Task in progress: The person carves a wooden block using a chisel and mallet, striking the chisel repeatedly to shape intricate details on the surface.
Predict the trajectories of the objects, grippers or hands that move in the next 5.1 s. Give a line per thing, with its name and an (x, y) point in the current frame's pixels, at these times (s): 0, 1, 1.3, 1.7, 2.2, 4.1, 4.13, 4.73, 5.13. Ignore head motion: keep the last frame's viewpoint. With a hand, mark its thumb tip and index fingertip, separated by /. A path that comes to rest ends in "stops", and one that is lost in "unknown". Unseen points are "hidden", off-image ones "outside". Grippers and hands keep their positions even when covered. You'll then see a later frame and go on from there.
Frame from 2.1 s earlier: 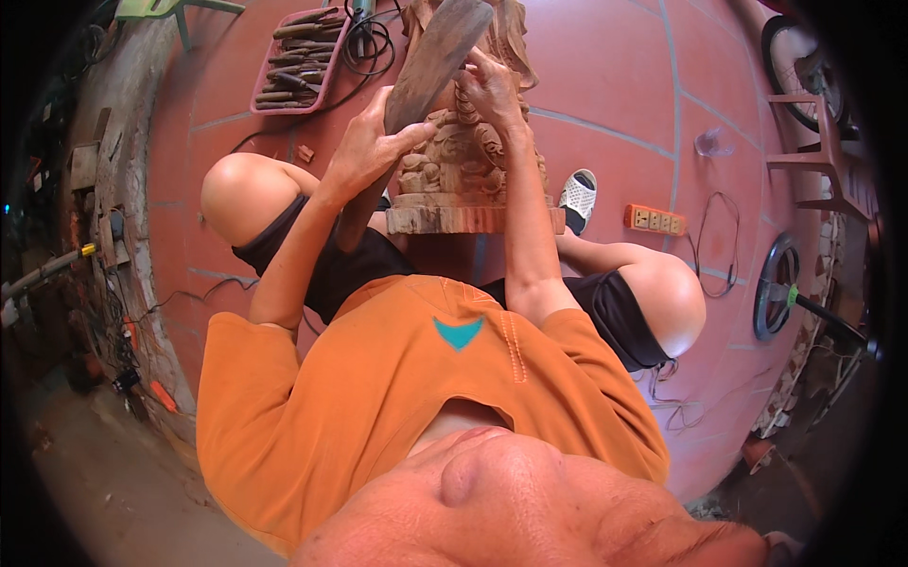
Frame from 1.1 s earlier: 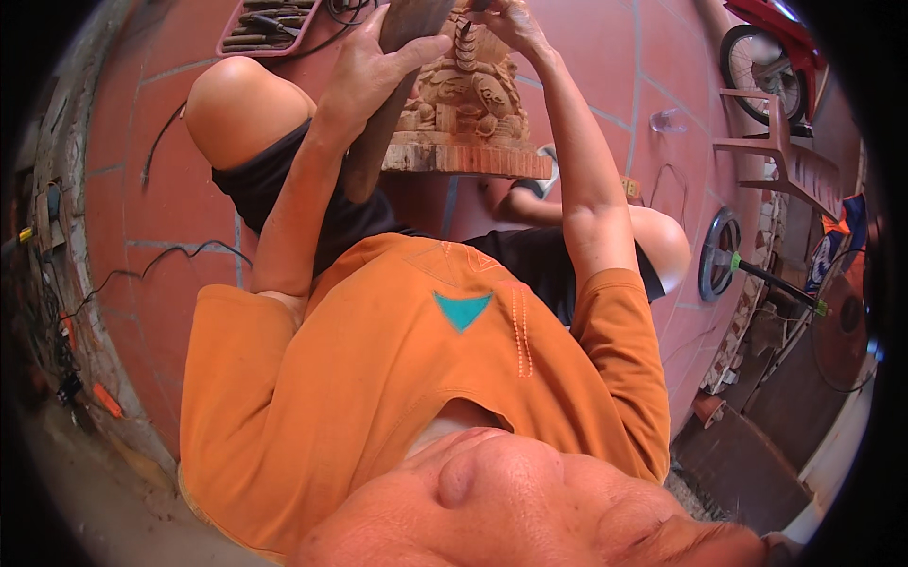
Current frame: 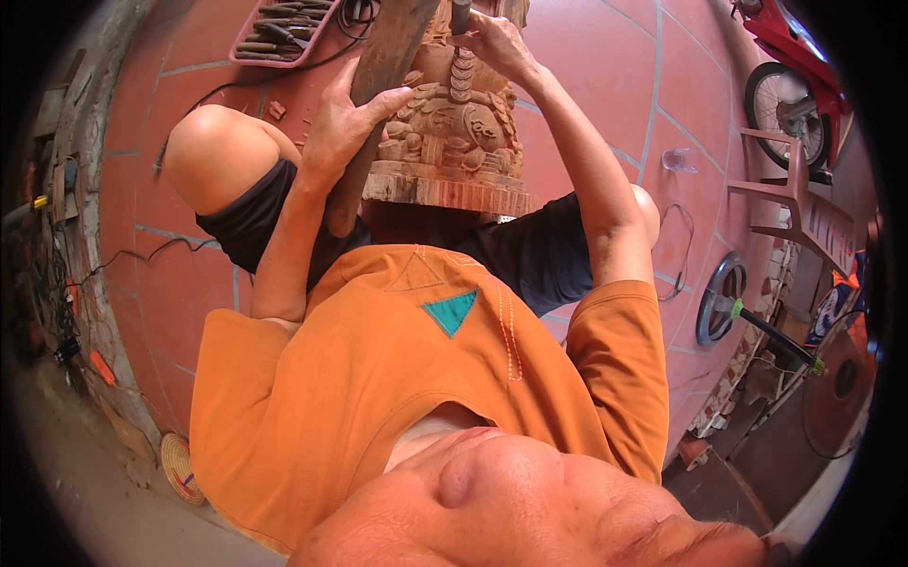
long flat wooden mallet: (377, 82) (389, 76) (395, 76) (392, 75) (393, 70) (418, 79) (418, 84) (414, 76) (419, 75)
wooden-handled chisel: (460, 23) (450, 25) (453, 29) (459, 27) (457, 25) (473, 43) (474, 45) (481, 31) (483, 34)
left hand: (410, 90)/(395, 71) (417, 84)/(395, 57) (419, 82)/(393, 57) (421, 81)/(398, 54) (424, 77)/(396, 48) (441, 99)/(409, 59) (440, 101)/(407, 64) (440, 95)/(407, 57) (447, 97)/(411, 53)
right hand: (455, 37)/(459, 26) (440, 40)/(449, 26) (439, 41)/(448, 26) (447, 42)/(454, 29) (447, 42)/(453, 28) (460, 53)/(464, 43) stops

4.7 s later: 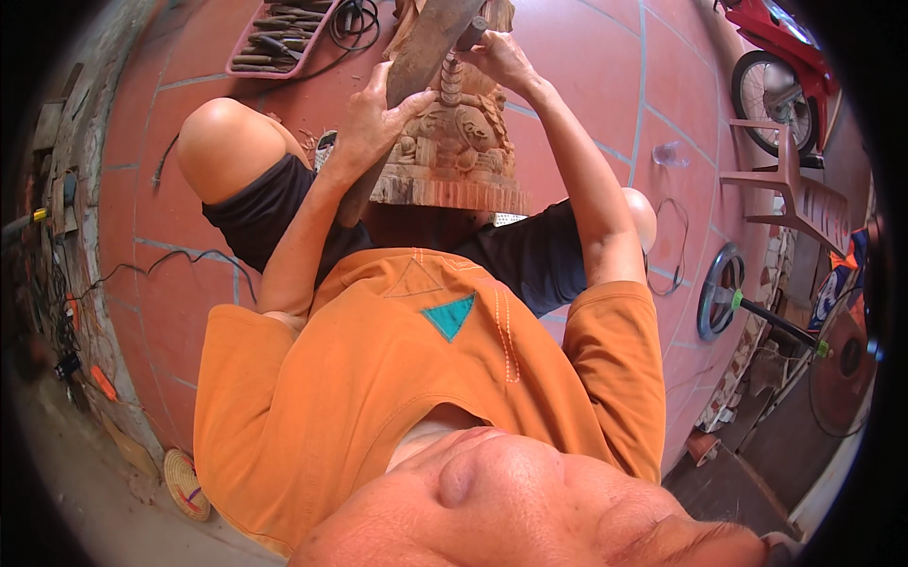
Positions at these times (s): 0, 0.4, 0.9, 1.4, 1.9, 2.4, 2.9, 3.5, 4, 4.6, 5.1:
long flat wooden mallet: (407, 79) (411, 78) (417, 79) (417, 83) (399, 80) (393, 81) (387, 81) (391, 83) (388, 83) (402, 85) (406, 86)
wooden-handled chisel: (470, 37) (471, 40) (471, 47) (474, 47) (485, 33) (458, 40) (439, 54) (440, 57) (452, 44) (455, 52) (463, 51)
right hand: (455, 54)/(455, 43) (457, 55)/(459, 47) (456, 54)/(456, 44) (459, 55)/(459, 45) (466, 53)/(468, 42) (445, 59)/(445, 47) (432, 65)/(433, 47) (433, 65)/(434, 49) (441, 62)/(446, 47) stops

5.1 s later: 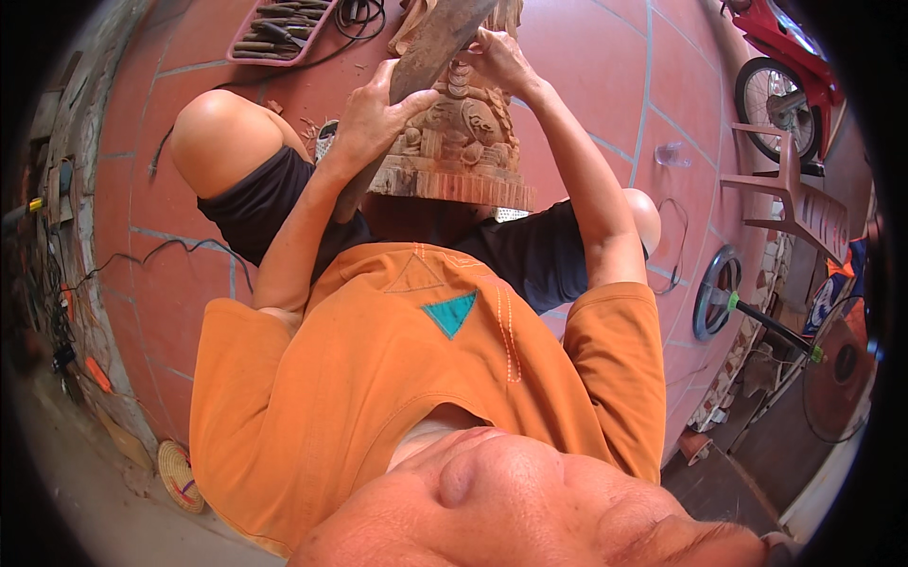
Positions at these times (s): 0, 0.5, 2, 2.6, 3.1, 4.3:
wooden-handled chisel: (470, 43) (470, 39) (486, 37) stops
right hand: (453, 52)/(457, 40) (458, 55)/(460, 44) (470, 56)/(467, 43) stops

